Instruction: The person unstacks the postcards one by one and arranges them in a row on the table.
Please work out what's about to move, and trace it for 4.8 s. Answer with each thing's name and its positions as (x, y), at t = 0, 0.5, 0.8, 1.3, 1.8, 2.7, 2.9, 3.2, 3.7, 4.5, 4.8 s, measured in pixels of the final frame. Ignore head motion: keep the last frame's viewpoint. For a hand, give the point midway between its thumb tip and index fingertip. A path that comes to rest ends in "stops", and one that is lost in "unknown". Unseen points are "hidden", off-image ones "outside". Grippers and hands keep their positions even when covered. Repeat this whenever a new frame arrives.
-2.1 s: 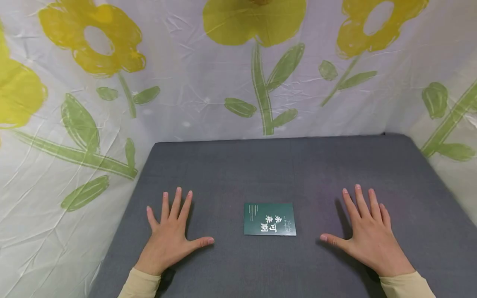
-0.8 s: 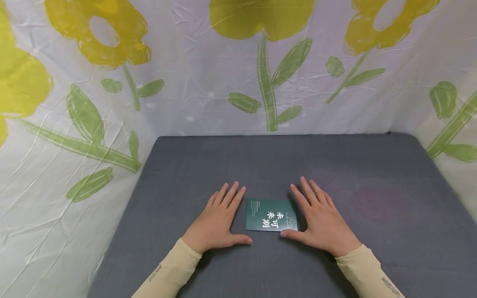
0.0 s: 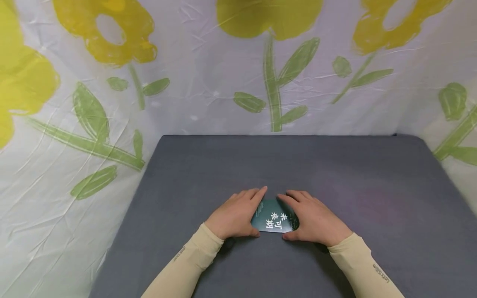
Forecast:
green postcard with large white calligraphy: (274, 215) (273, 218) (273, 219) (273, 221) (274, 221) (272, 220) (268, 214) (254, 206) (217, 187) (192, 183) (189, 183)
left hand: (258, 210) (261, 213) (261, 215) (261, 216) (261, 217) (260, 215) (256, 210) (244, 201) (208, 184) (185, 181) (183, 181)
right hand: (276, 214) (276, 218) (276, 218) (276, 219) (276, 219) (273, 218) (271, 212) (259, 204) (222, 186) (198, 183) (196, 183)

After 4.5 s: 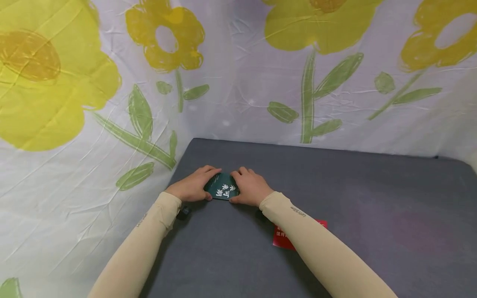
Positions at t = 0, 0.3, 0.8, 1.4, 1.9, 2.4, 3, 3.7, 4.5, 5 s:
red postcard with white text: (284, 238) (284, 238) (284, 238) (284, 238) (284, 238) (331, 245) (323, 240) (323, 238) (322, 236) (320, 234)
left hand: (213, 183) (211, 183) (210, 183) (208, 183) (244, 196) (287, 226) stops
right hand: (226, 186) (223, 186) (222, 186) (224, 186) (269, 194) (304, 227) (306, 234) stops

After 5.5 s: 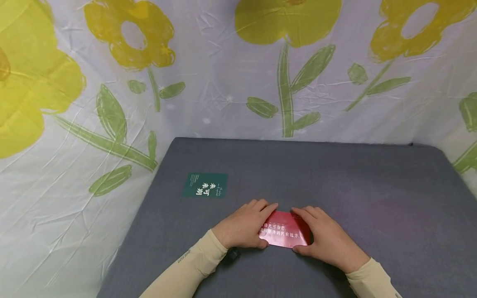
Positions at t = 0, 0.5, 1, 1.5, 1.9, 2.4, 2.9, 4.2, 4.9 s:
red postcard with white text: (285, 229) (284, 229) (284, 229) (282, 229) (277, 226) (261, 208) (249, 192) (247, 188) (247, 187)
left hand: (268, 224) (268, 224) (268, 224) (267, 224) (263, 219) (247, 205) (238, 189) (234, 185) (234, 185)
right hand: (288, 228) (288, 228) (287, 228) (286, 228) (283, 224) (266, 208) (255, 192) (252, 188) (254, 186)

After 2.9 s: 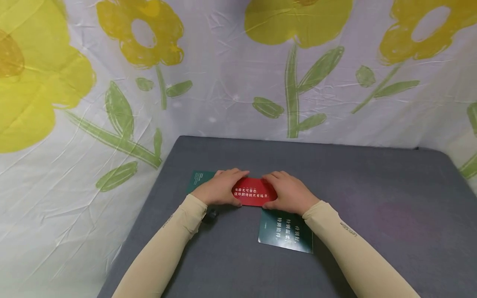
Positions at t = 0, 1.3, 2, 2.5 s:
left hand: (242, 188) (238, 184) (238, 184) (265, 209)
right hand: (259, 192) (256, 188) (258, 186) (285, 207)

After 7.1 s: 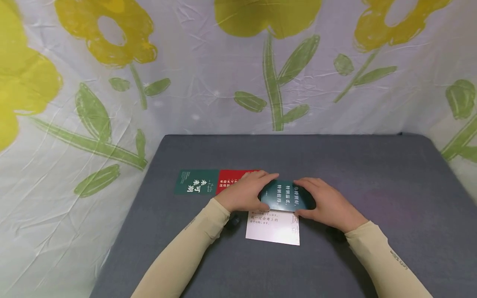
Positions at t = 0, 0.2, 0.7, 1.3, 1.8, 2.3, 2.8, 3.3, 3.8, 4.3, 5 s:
teal postcard with three lines of white text: (286, 196) (287, 190) (285, 182) stops
left hand: (270, 192) (271, 187) (270, 180) (269, 180) (269, 181) (269, 187) (259, 216) (256, 220) stops
right hand: (290, 197) (291, 191) (289, 184) (288, 183) (289, 183) (289, 188) (279, 221) (277, 227) stops

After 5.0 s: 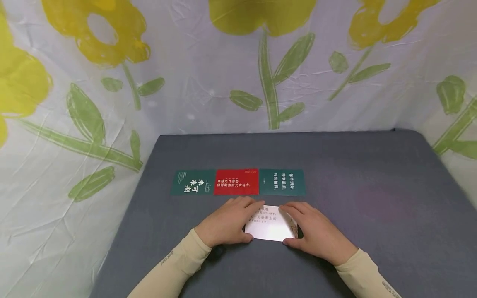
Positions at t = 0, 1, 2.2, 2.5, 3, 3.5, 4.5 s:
pale pink postcard: (271, 223) (271, 223) (312, 194) (321, 187) (327, 182) stops
left hand: (254, 220) (254, 218) (293, 193) (304, 186) (312, 179) stops
right hand: (277, 224) (277, 224) (319, 194) (327, 187) (334, 181) stops

